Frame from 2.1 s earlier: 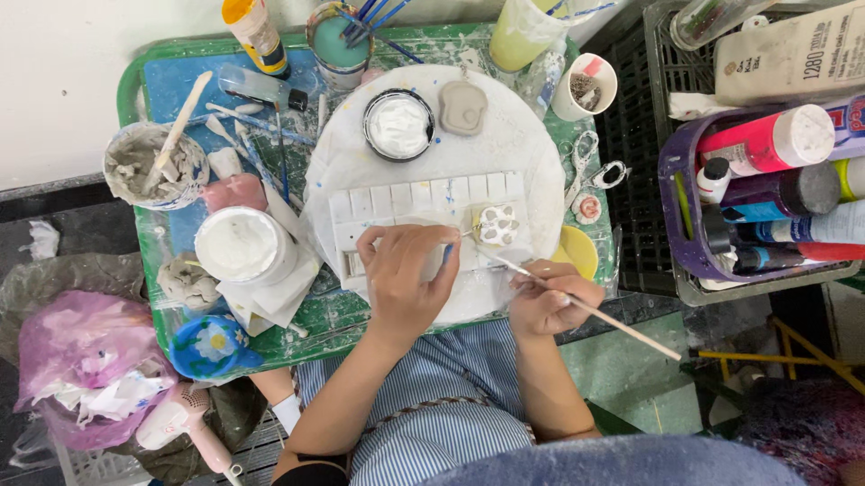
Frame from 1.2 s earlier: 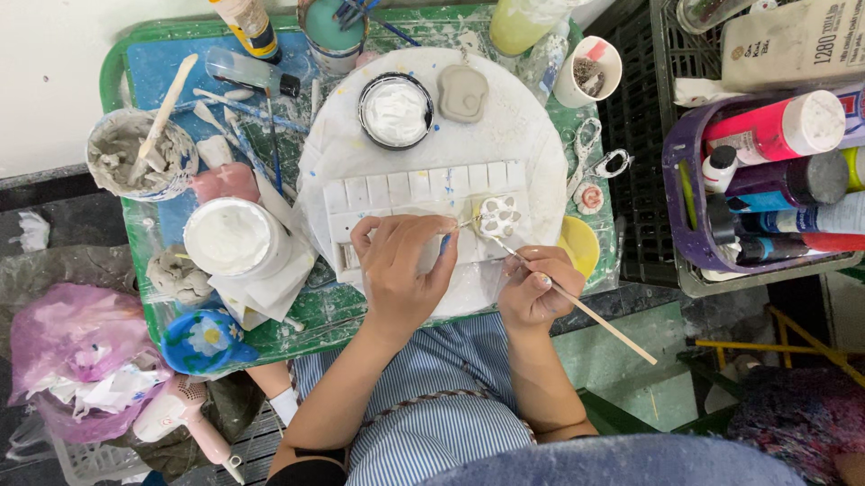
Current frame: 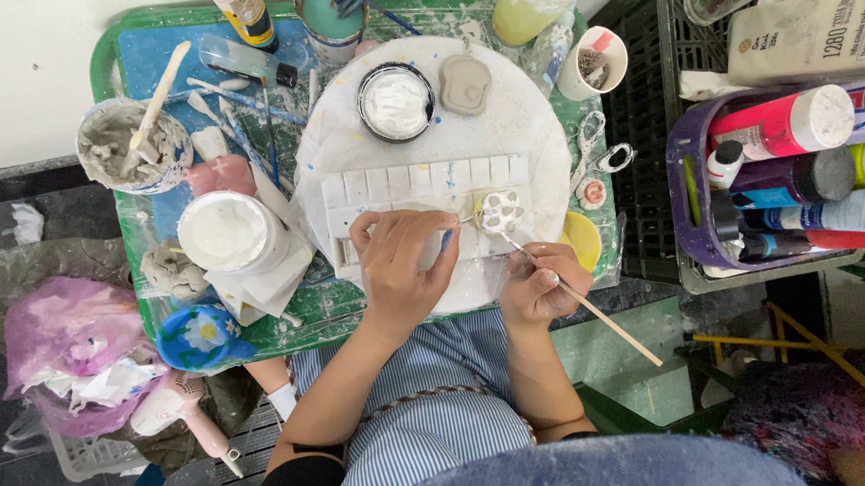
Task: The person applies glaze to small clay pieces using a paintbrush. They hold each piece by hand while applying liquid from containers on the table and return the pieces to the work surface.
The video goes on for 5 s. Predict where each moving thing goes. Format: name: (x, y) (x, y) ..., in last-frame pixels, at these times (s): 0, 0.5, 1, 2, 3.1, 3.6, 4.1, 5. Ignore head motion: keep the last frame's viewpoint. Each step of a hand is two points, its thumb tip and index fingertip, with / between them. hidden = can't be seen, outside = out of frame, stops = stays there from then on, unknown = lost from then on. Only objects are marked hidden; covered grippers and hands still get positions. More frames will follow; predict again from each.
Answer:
wooden-handled paintbrush: (581, 298) (578, 287) (582, 293) (589, 296) (604, 280) (592, 299) (582, 292) (528, 264)
yellow and white clay piece: (499, 212) (499, 212) (499, 212) (499, 212) (499, 212) (492, 219) (483, 228) (471, 256)
white rectangular palette: (428, 215) (428, 215) (428, 215) (428, 215) (428, 215) (421, 209) stops
left hand: (453, 231)/(448, 220) (454, 231)/(449, 220) (453, 231)/(448, 220) (451, 230)/(446, 219) (448, 229)/(441, 220) (420, 209)/(414, 198) (430, 211)/(415, 193) (482, 240)/(454, 213)
right hand: (546, 276)/(551, 261) (559, 271)/(554, 259) (561, 270)/(557, 259) (576, 274)/(567, 262) (590, 264)/(576, 256) (561, 281)/(568, 270) (557, 283)/(563, 272) (459, 263)/(516, 241)

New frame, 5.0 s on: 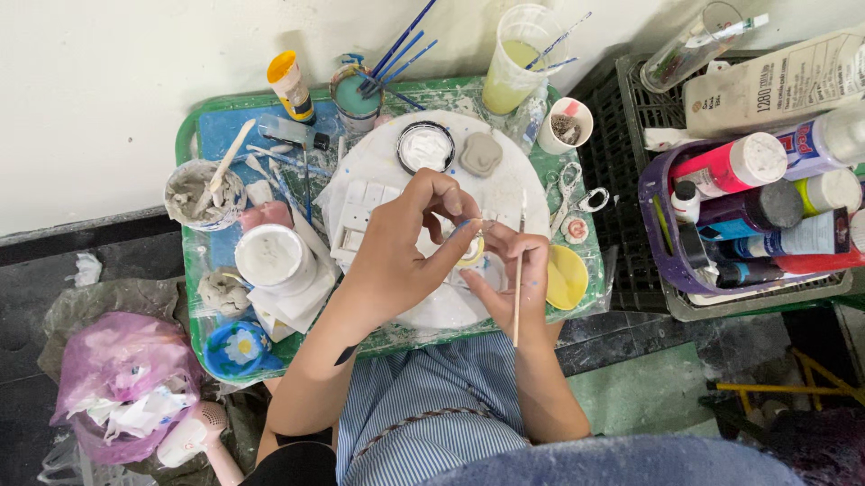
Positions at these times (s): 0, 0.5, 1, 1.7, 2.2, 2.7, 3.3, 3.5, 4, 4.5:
wooden-handled paintbrush: (519, 270) (521, 272) (520, 276) (527, 288) (526, 289) (512, 290) (508, 290) (507, 289) (501, 288) (555, 269)
yellow and white clay piece: (468, 250) (464, 249) (460, 253) (470, 269) (475, 269) (465, 277) (469, 283) (467, 284) (465, 283) (420, 286)
left hand: (473, 229)/(451, 208) (420, 210)/(396, 197) (399, 247)/(407, 245) (417, 245)/(437, 232) (464, 304)/(428, 279) (469, 294)/(429, 260) (475, 303)/(436, 270) (465, 297)/(440, 278) (451, 284)/(447, 274) (405, 288)/(395, 273)
right hand: (462, 273)/(507, 250) (462, 272)/(511, 253) (464, 276)/(509, 258) (479, 285)/(510, 263) (496, 282)/(505, 262) (490, 291)/(495, 271) (498, 289)/(488, 279) (494, 288)/(488, 278) (491, 287)/(484, 281) (522, 247)/(495, 242)

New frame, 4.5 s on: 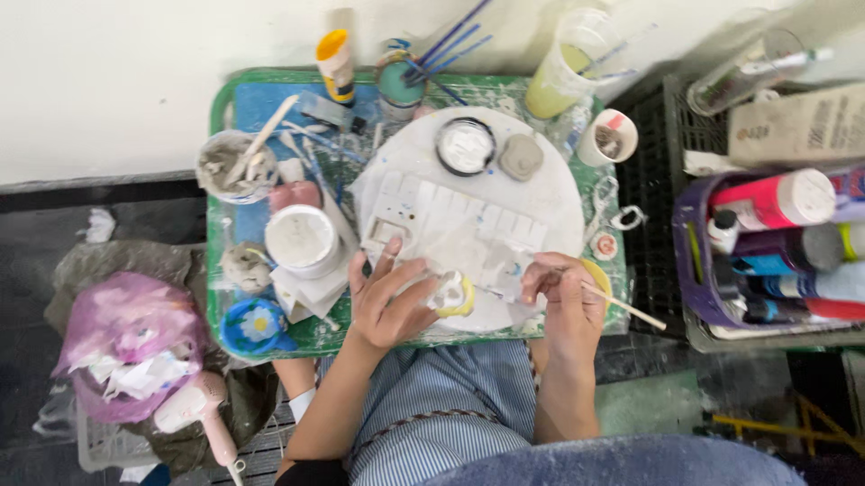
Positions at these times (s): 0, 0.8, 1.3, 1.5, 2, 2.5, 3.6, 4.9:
wooden-handled paintbrush: (597, 293) (333, 228) (549, 252) (539, 240) (521, 229) (510, 223) (510, 223) (530, 234)
yellow and white clay piece: (453, 293) (287, 309) (445, 302) (439, 302) (447, 306) stops
left hand: (435, 292)/(429, 276) (306, 311)/(246, 300) (453, 314)/(423, 274) (453, 315)/(415, 278) (455, 314)/(421, 286) (454, 308)/(427, 286) (454, 316)/(429, 290) (455, 316)/(430, 288)
right hand: (565, 267)/(537, 258) (308, 243)/(313, 229) (553, 252)/(536, 254) (535, 240)/(520, 253) (509, 232)/(498, 249) (495, 231)/(487, 250) (492, 233)/(484, 255) (503, 250)/(495, 265)

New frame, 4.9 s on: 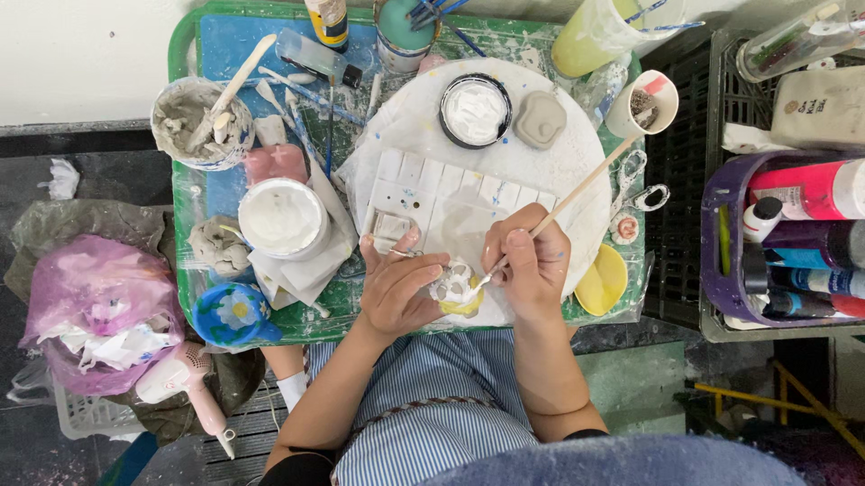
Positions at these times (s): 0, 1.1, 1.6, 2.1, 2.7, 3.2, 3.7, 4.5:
wooden-handled paintbrush: (554, 213) (569, 230) (578, 233) (569, 229) (564, 218) (564, 218) (569, 217) (560, 216)
left hand: (460, 295)/(434, 266) (462, 295)/(433, 267) (454, 292)/(433, 266) (457, 298)/(432, 269) (458, 298)/(433, 273) (459, 295)/(435, 275) (457, 294)/(439, 280) (453, 298)/(441, 283)
right hand: (522, 230)/(510, 245) (526, 236)/(522, 247) (534, 233)/(530, 245) (538, 234)/(529, 246) (537, 219)/(527, 234) (537, 220)/(526, 235) (540, 219)/(532, 238) (526, 225)/(520, 239)

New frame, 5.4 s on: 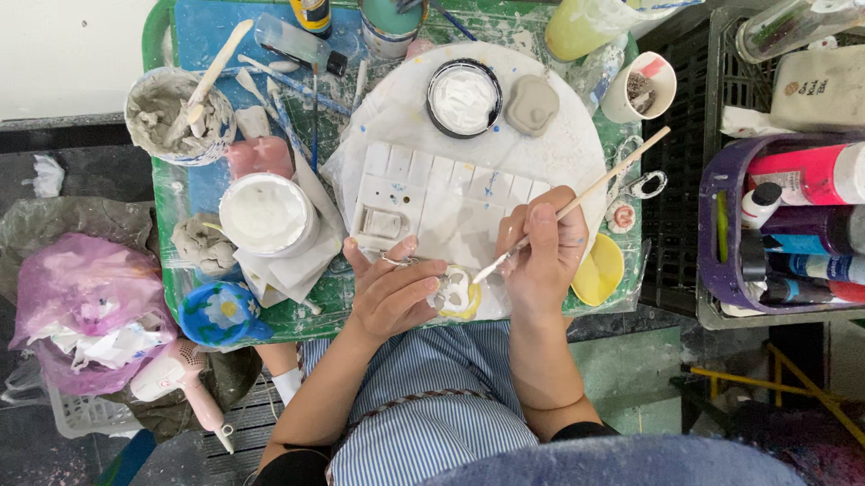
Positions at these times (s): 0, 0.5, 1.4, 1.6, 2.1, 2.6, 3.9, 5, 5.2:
wooden-handled paintbrush: (570, 207) (567, 206) (574, 260) (577, 261) (577, 261) (579, 254) (600, 297) (600, 277) (594, 281)
left hand: (453, 292)/(429, 281) (454, 296)/(426, 281) (459, 310)/(423, 260) (466, 305)/(427, 254) (468, 301)/(429, 249) (467, 307)/(428, 251) stops
right hand: (546, 206)/(533, 226) (541, 205)/(531, 226) (558, 269)/(537, 263) (557, 273)/(535, 263) (547, 271)/(532, 259) (548, 263)/(531, 254) (554, 293)/(544, 271) (568, 292)/(551, 270) (558, 293)/(548, 271)

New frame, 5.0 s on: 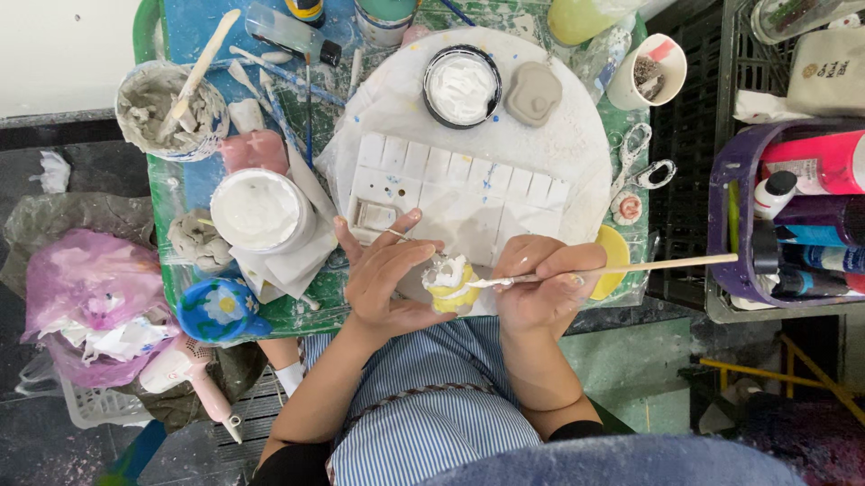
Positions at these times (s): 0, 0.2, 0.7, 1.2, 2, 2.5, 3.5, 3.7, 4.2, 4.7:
wooden-handled paintbrush: (601, 271) (595, 275) (588, 300) (582, 294) (590, 287) (575, 270) (563, 122) (545, 137) (523, 178) (581, 231)
yellow and white clay piece: (450, 283) (452, 282) (453, 272) (455, 270) (452, 269) (450, 267) (432, 275) (432, 273) (439, 271) (442, 261)
left hand: (466, 305)/(427, 247) (466, 303)/(426, 247) (465, 289)/(426, 241) (465, 288)/(425, 237) (463, 285)/(425, 237) (460, 282)/(421, 236) (445, 290)/(405, 250) (443, 285)/(404, 250) (450, 286)/(410, 249) (454, 273)/(416, 237)
right hand: (568, 286)/(551, 263) (557, 288)/(548, 265) (549, 299)/(541, 271) (535, 298)/(534, 270) (550, 285)/(548, 262) (551, 269)/(543, 253) (516, 108)/(525, 109) (508, 127)/(514, 126) (504, 175)/(493, 155) (582, 222)/(575, 225)

